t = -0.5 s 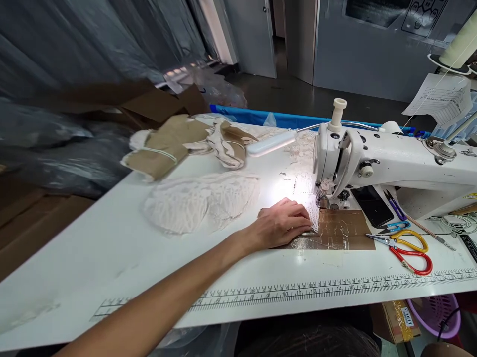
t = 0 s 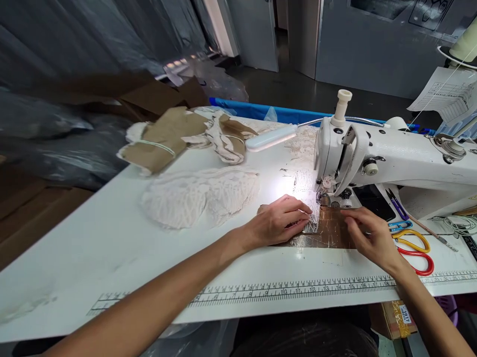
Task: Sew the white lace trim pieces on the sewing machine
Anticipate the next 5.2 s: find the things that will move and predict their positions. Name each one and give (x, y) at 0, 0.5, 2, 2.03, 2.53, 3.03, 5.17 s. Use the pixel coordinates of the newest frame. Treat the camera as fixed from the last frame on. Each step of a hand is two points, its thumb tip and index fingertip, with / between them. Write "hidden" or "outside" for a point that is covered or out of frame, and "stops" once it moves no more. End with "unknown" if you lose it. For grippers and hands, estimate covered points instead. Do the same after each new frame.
white lace trim piece: (308, 213) (307, 215) (307, 211) (307, 212) (307, 209) (305, 206) (306, 196)
left hand: (308, 218)/(309, 222) (309, 223)/(310, 226) (309, 233)/(312, 220) (309, 233)/(312, 218) (308, 229)/(313, 212) (310, 227)/(315, 207) (213, 135)/(207, 138)
right hand: (351, 218)/(338, 215) (324, 220)/(314, 212) (324, 222)/(312, 210) stops

